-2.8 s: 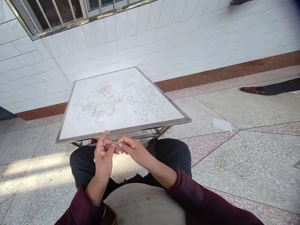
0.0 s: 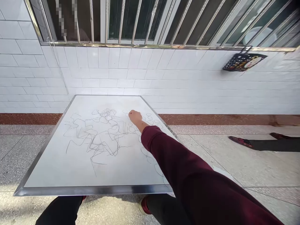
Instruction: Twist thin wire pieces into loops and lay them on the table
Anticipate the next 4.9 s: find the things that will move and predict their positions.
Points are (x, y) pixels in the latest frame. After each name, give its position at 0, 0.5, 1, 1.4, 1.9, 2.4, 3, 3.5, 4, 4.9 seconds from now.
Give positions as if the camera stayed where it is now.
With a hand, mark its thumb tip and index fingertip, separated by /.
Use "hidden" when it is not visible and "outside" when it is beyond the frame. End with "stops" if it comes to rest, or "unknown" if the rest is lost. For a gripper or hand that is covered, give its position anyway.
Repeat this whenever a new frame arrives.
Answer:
thin wire piece: hidden hidden hidden hidden hidden hidden (116, 145) (108, 149) (108, 149) (112, 150)
right hand: (128, 115)/(130, 113) (129, 114)/(128, 114) (129, 119)/(126, 120) (116, 156)/(113, 154) (109, 147)/(108, 147) (110, 147)/(108, 148) (116, 143)/(116, 145) (112, 143)/(112, 146) (109, 146)/(110, 149) (116, 149)/(114, 147)

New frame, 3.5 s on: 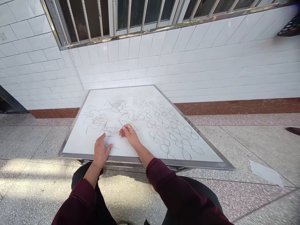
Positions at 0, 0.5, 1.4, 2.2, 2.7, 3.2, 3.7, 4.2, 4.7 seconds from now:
thin wire piece: (120, 131) (119, 131) (122, 130) (134, 152) (144, 167) (143, 182) (146, 182) (150, 192) (137, 187)
left hand: (111, 144)/(107, 133) (107, 132)/(109, 125) (107, 137)/(109, 129) (118, 145)/(121, 138) (131, 168)/(131, 155) (138, 185)/(137, 164) (145, 197)/(137, 165) (142, 198)/(125, 160) (139, 198)/(136, 175)
right hand: (123, 126)/(124, 129) (121, 129)/(122, 131) (125, 129)/(124, 128) (138, 158)/(134, 154) (161, 170)/(154, 165) (148, 180)/(144, 181) (151, 179)/(149, 182) (143, 187)/(140, 181) (138, 197)/(134, 196)

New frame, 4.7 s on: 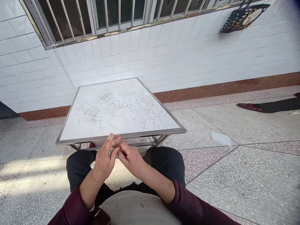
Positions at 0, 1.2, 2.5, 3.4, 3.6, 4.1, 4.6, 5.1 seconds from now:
thin wire piece: (116, 144) (122, 147) (117, 147) (111, 150) (111, 150) (112, 149) stops
left hand: (117, 149)/(114, 135) (115, 153)/(123, 140) (111, 149)/(115, 137) (107, 145)/(107, 135) (106, 145)/(106, 134) (110, 143)/(102, 132) stops
right hand: (118, 152)/(116, 151) (121, 147)/(121, 150) (119, 145)/(119, 149) (117, 151)/(112, 152) (117, 153)/(111, 152) (118, 153)/(109, 151) (119, 150)/(118, 152) (118, 146)/(117, 148)

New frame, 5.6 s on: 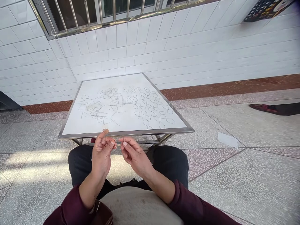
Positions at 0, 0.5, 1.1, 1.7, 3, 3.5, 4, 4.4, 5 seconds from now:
thin wire piece: (119, 144) (117, 146) (117, 149) (118, 151) stops
left hand: (114, 140)/(107, 130) (118, 146)/(112, 134) (118, 147)/(112, 135) (119, 149)/(114, 138) (119, 149)/(114, 141) (119, 151)/(116, 143) (115, 148)/(113, 142) (117, 149)/(115, 142) (119, 151)/(113, 138)
right hand: (123, 142)/(120, 140) (123, 148)/(114, 143) (126, 149)/(115, 147) (122, 150)/(115, 149) (120, 149)/(119, 150) (122, 151)/(120, 153) (120, 148)/(121, 152) (121, 150)/(121, 151) (118, 151)/(115, 149)

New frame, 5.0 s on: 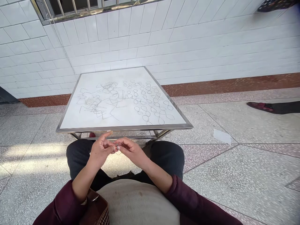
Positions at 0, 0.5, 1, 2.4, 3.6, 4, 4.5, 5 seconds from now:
left hand: (118, 145)/(112, 133) (119, 145)/(113, 132) (120, 147)/(115, 133) (119, 148)/(119, 137) (120, 151)/(119, 141) (119, 152)/(119, 139) (117, 147)/(116, 138) (117, 146)/(116, 138)
right hand: (117, 146)/(114, 143) (119, 145)/(118, 145) (121, 144)/(122, 145) (119, 146)/(121, 148) (119, 146)/(121, 148) (119, 147)/(120, 149) (118, 147)/(116, 148) (118, 145)/(119, 143)

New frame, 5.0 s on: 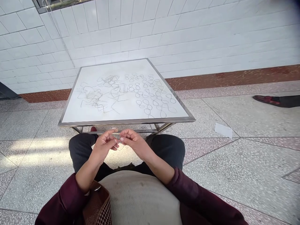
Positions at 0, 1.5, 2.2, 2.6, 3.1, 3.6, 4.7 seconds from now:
left hand: (119, 138)/(118, 131) (112, 134)/(110, 127) (113, 134)/(112, 126) (113, 136)/(111, 127) (111, 136)/(109, 127) (114, 141)/(111, 128) (115, 143)/(115, 131)
right hand: (120, 137)/(120, 135) (118, 143)/(115, 144) (119, 142)/(116, 143) (118, 143)/(115, 145) (121, 138)/(122, 137) (121, 139)/(119, 140) (119, 141)/(117, 143)

